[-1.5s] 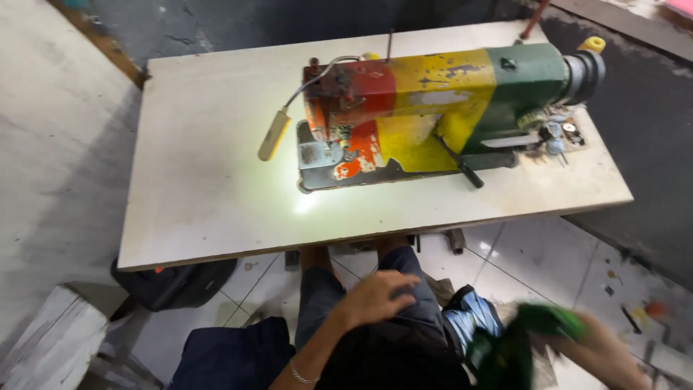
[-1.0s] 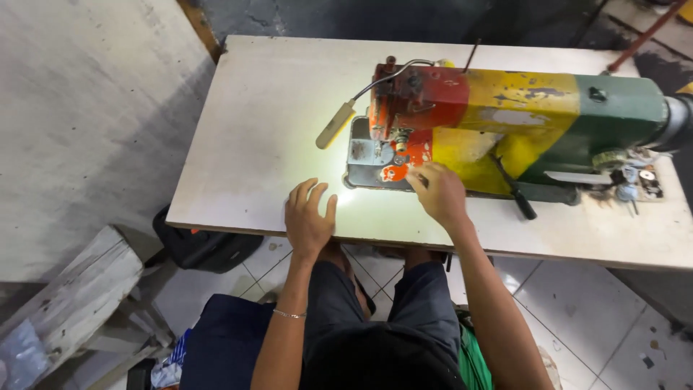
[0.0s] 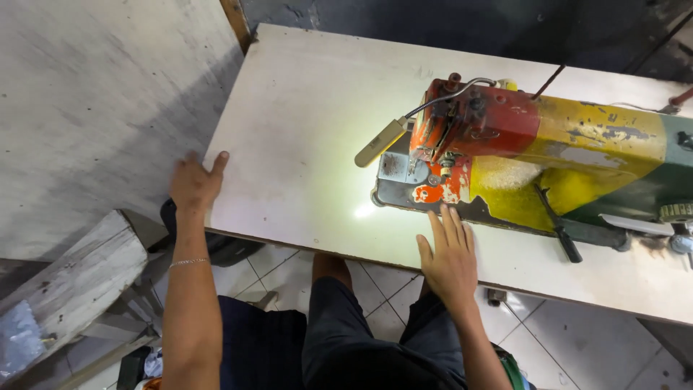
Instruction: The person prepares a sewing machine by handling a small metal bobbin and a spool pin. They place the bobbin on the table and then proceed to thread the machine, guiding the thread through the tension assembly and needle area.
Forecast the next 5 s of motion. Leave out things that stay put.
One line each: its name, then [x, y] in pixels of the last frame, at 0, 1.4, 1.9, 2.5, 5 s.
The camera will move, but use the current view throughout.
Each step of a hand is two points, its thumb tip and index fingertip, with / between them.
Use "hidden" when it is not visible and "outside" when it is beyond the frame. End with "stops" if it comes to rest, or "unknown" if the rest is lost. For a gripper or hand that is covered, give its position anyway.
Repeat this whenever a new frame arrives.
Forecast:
right hand: [421, 231]/[429, 209] [427, 252]/[440, 231] [432, 251]/[440, 230] [438, 245]/[444, 229] [430, 188]/[443, 178]

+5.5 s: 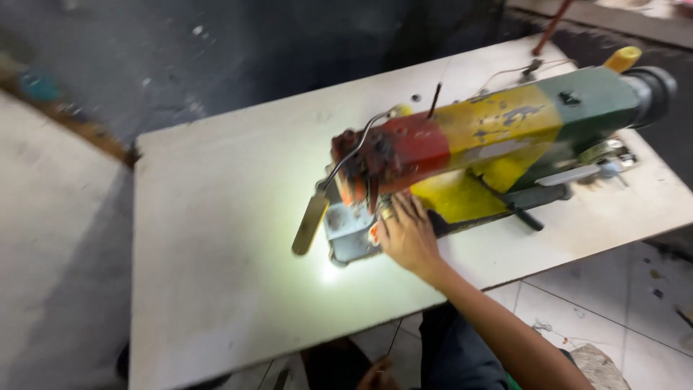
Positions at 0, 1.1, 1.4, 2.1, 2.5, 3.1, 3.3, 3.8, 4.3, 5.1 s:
silver metal bobbin case: hidden [345, 257] [330, 258] [315, 263] [304, 274] stops
metal bobbin with black thread: hidden [389, 263] [394, 262] [408, 247] [406, 251] [408, 253] [408, 253] [407, 254] [406, 253] [384, 264]
right hand: [379, 222]/[383, 212] [385, 266]/[388, 257] [397, 266]/[398, 256] [414, 253]/[411, 243] [406, 256]/[404, 250] [406, 258]/[406, 251] [407, 258]/[407, 251] [412, 259]/[405, 252] [412, 259]/[402, 249] [387, 270]/[385, 253]

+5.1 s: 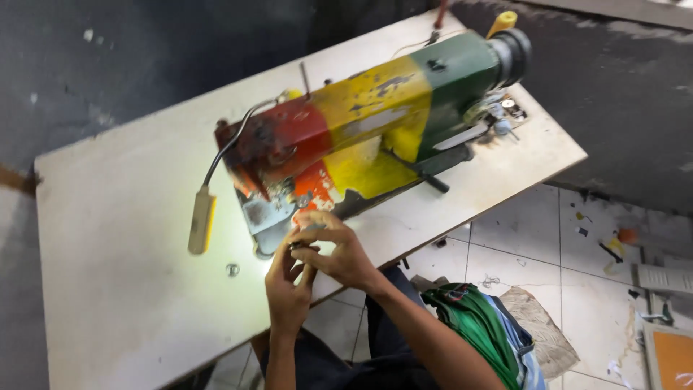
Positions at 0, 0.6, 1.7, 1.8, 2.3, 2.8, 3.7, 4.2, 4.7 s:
metal bobbin with black thread: [297, 247] [311, 244] [304, 258] [306, 257] [305, 256] [305, 255] [367, 249] [423, 228] hidden
left hand: [318, 259]/[304, 232] [314, 255]/[310, 241] [310, 259]/[306, 259] [311, 260]/[307, 258] [310, 260]/[306, 258] [309, 259]/[306, 257] [365, 250]/[363, 242] [427, 235]/[423, 215] [401, 259]/[402, 245]
right hand: [297, 252]/[293, 236] [314, 244]/[314, 245] [540, 118]/[521, 111] [535, 116]/[523, 104] [519, 119]/[517, 117] [519, 123]/[527, 109] [487, 159]/[471, 183] [416, 237]/[416, 226] [638, 107]/[636, 112]

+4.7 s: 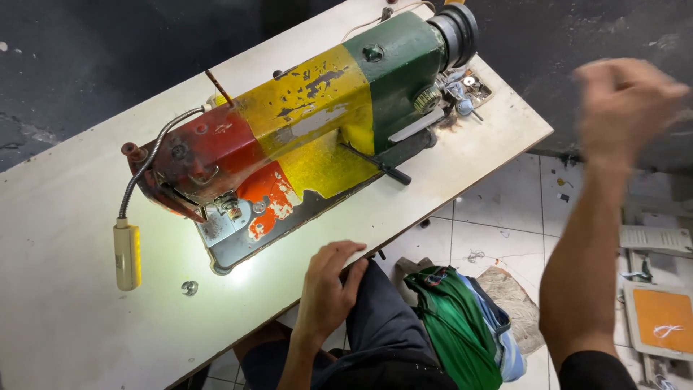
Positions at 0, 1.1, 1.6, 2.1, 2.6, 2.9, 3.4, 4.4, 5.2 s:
silver metal bobbin case: [189, 288] [169, 299] [177, 299] [179, 296] [221, 293] [204, 294] [194, 312] hidden hidden
metal bobbin with black thread: hidden [211, 299] [211, 299] [207, 273] [227, 292] hidden hidden hidden hidden
left hand: [359, 262]/[360, 247] [173, 303]/[161, 290] [182, 303]/[172, 289] [178, 304]/[175, 285] [213, 299]/[197, 267] [205, 299]/[199, 280] [173, 323]/[193, 303] [227, 363]/[228, 356] outside
right hand: [598, 78]/[597, 84] [230, 296]/[227, 286] [262, 228]/[248, 212] [205, 282]/[200, 273] [228, 300]/[212, 288] [233, 301]/[224, 293] [226, 332]/[224, 339] [270, 269]/[272, 270] [244, 234]/[257, 243]

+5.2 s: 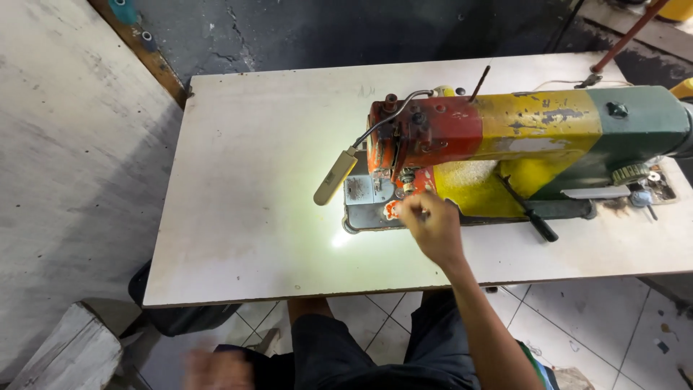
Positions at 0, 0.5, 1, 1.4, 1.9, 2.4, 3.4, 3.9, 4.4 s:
left hand: [259, 331]/[262, 323] [288, 187]/[294, 182] [360, 211]/[359, 209] [363, 233]/[385, 228] [377, 229]/[384, 231] [374, 228]/[381, 227] [373, 230]/[382, 227] [390, 258]/[404, 258] [435, 228]/[454, 221]
right hand: [397, 209]/[405, 222] [505, 381]/outside [492, 389]/outside [407, 211]/[404, 191] [664, 180]/[664, 171] [636, 155]/[625, 173] [665, 165]/[661, 166] [413, 203]/[402, 200] [519, 261]/[514, 253]

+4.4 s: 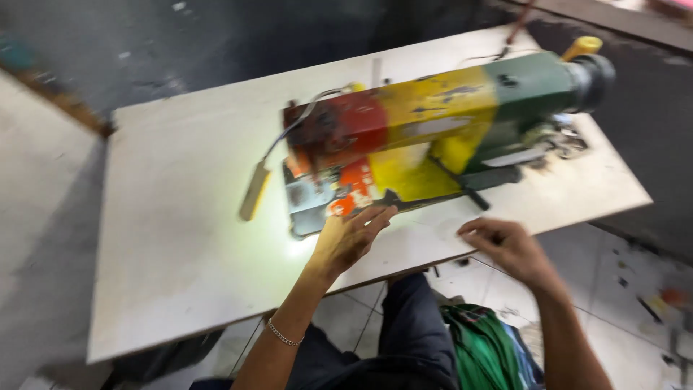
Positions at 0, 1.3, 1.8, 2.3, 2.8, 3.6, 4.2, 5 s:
left hand: [378, 222]/[393, 212] [568, 219]/[579, 223] [563, 225]/[580, 225] [544, 227]/[571, 223] [563, 222]/[573, 226] [556, 230]/[572, 225] [559, 224]/[573, 226] [552, 230]/[580, 226]
right hand: [460, 238]/[456, 232] [559, 132]/[567, 131] [551, 124]/[558, 119] [558, 124]/[572, 126] [552, 130]/[549, 125] [561, 118]/[561, 114] [550, 128]/[552, 121] [627, 168]/[634, 161]

